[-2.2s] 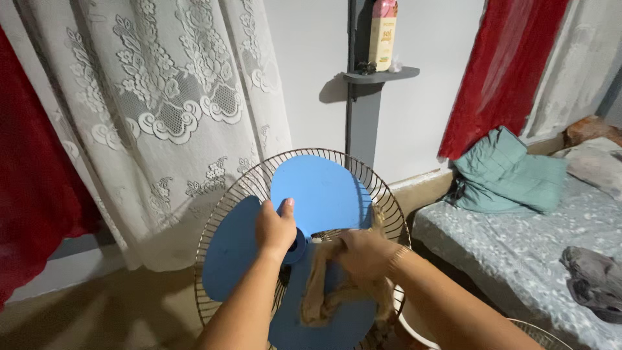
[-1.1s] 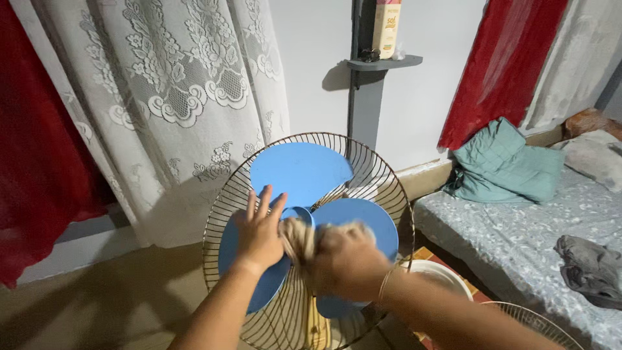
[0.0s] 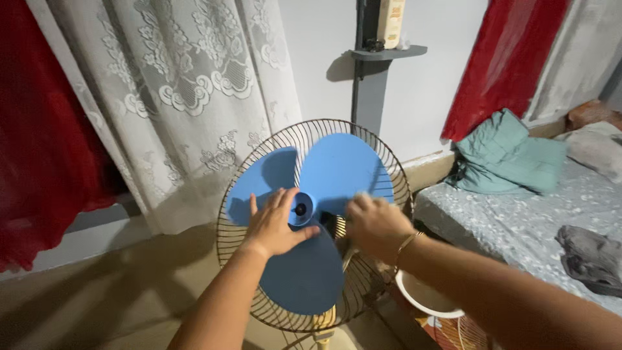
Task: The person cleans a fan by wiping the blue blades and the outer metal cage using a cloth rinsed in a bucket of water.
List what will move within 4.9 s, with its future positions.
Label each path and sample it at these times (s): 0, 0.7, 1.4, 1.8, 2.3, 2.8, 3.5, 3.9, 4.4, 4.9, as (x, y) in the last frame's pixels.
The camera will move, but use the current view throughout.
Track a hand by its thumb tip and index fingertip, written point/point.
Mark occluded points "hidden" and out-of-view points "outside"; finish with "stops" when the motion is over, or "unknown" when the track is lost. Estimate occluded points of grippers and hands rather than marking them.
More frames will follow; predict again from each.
beige cleaning cloth: (360, 209) (361, 177) (358, 176) (355, 182) (331, 208) (349, 158) (339, 188) (344, 244) (393, 166) (344, 155)
blue three-blade fan propeller: (300, 209) (301, 210) (300, 210) (301, 211) (297, 207) (299, 208) (304, 210) (303, 209) (298, 214) (299, 222)
left hand: (319, 231)/(295, 186) (321, 226)/(289, 194) (323, 223)/(287, 195) (324, 223)/(286, 197) (290, 210)/(275, 173) (316, 214)/(313, 196) (313, 198)/(300, 193) (313, 192)/(299, 188) (293, 187)/(284, 187) (285, 197)/(275, 201)
right hand: (357, 251)/(365, 230) (370, 182)/(380, 170) (369, 180)/(367, 179) (357, 188)/(375, 184) (347, 225)/(340, 185) (353, 171)/(351, 161) (352, 182)/(356, 157) (355, 274)/(349, 260) (403, 106)/(403, 97) (343, 181)/(341, 146)

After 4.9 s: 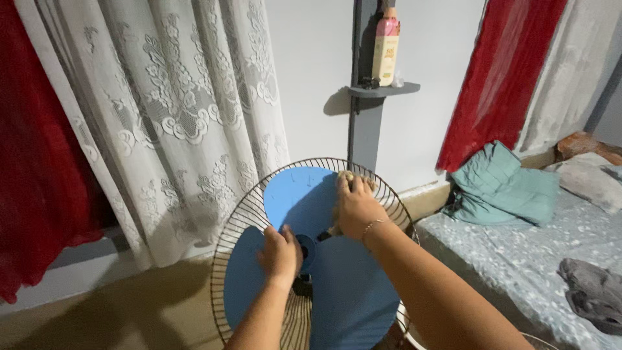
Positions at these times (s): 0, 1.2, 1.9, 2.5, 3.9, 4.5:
beige cleaning cloth: (346, 185) hidden (365, 178) (494, 248) (420, 306) (426, 311)
left hand: (286, 226)/(276, 231) (287, 221)/(281, 227) (354, 182)/(363, 165) (509, 321)/(469, 267) (407, 311)/(407, 302) (421, 322)/(416, 320)
right hand: (346, 211)/(344, 176) (331, 229)/(346, 222) (361, 233)/(381, 152) (505, 248)/(516, 230) (419, 320)/(420, 302) (429, 306)/(431, 303)

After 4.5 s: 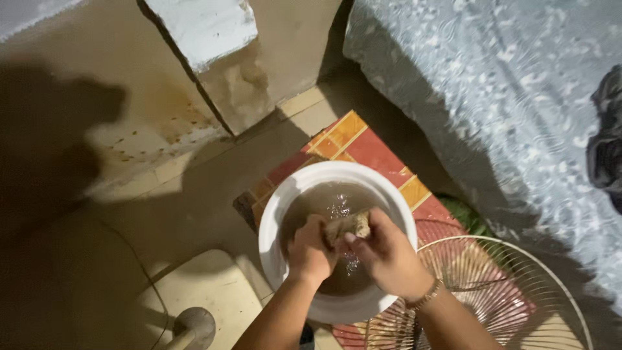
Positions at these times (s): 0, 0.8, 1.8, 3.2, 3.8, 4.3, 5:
beige cleaning cloth: (347, 228) (353, 234) (338, 230) (350, 219) (337, 239) (357, 229) (349, 232)
left hand: (337, 237)/(332, 228) (344, 241)/(341, 218) (319, 229)/(319, 228) (328, 241)/(327, 224) (317, 222)/(325, 226) (338, 223)/(335, 227) (337, 233)/(326, 229)
right hand: (347, 239)/(354, 229) (366, 243)/(387, 226) (338, 253)/(346, 238) (347, 243)/(344, 225) (337, 261)/(338, 242) (360, 239)/(364, 229) (339, 243)/(342, 238)

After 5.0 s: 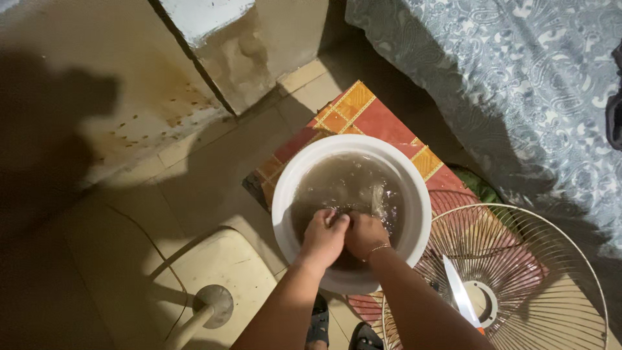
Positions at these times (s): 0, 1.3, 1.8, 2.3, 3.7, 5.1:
beige cleaning cloth: (355, 214) (345, 215) (341, 223) (358, 215) (358, 221) (366, 204)
left hand: (343, 216)/(331, 212) (348, 214)/(341, 212) (335, 240)/(331, 204) (343, 216)/(342, 214) (358, 209)/(350, 203) (358, 236)/(339, 198)
right hand: (345, 226)/(348, 220) (350, 226)/(362, 192) (349, 222)/(347, 218) (391, 213)/(382, 205) (383, 205)/(351, 206) (355, 198)/(355, 194)

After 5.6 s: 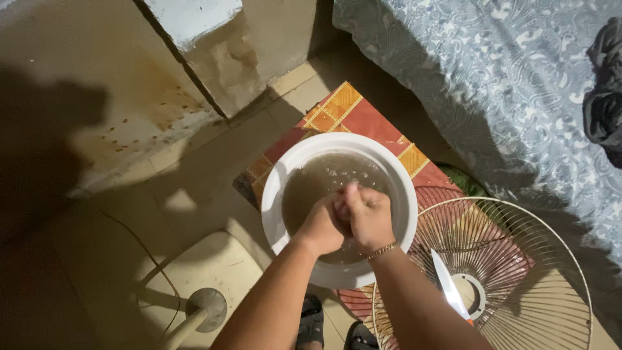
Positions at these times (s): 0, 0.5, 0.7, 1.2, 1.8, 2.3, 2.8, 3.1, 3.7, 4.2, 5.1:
beige cleaning cloth: (345, 206) (347, 200) (352, 204) (349, 200) (345, 203) (339, 186) (394, 199) (406, 169) (415, 135) (462, 186) (376, 228)
left hand: (358, 216)/(359, 204) (340, 217)/(332, 180) (341, 208)/(345, 187) (351, 200)/(352, 201) (364, 221)/(361, 209) (361, 210)/(349, 191) (361, 203)/(342, 179) (381, 162)/(378, 157) (378, 200)/(343, 161) (286, 208)/(309, 206) (341, 192)/(360, 184)
right hand: (349, 185)/(344, 208) (375, 157)/(359, 182) (368, 168)/(350, 181) (355, 183)/(355, 192) (337, 199)/(342, 202) (340, 179)/(346, 169) (436, 187)/(402, 171) (466, 151)/(432, 137) (436, 139)/(417, 124) (501, 186)/(460, 145) (405, 208)/(414, 226)

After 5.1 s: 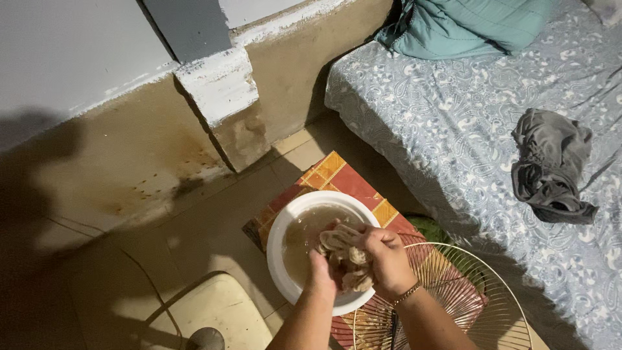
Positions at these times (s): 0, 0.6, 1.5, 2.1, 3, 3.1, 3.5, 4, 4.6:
beige cleaning cloth: (346, 255) (358, 246) (338, 238) (339, 222) (363, 262) (350, 267) (318, 304) outside hidden
left hand: (323, 229)/(337, 224) (338, 222)/(337, 228) (348, 255)/(349, 242) (355, 262)/(344, 248) (347, 270)/(330, 248) (335, 273)/(321, 253) (303, 345)/(296, 311) outside outside
right hand: (364, 240)/(369, 251) (352, 232)/(345, 235) (321, 242)/(328, 237) (332, 223)/(334, 225) (373, 248)/(364, 234) (364, 252)/(354, 236) (325, 304)/(311, 276) outside unknown

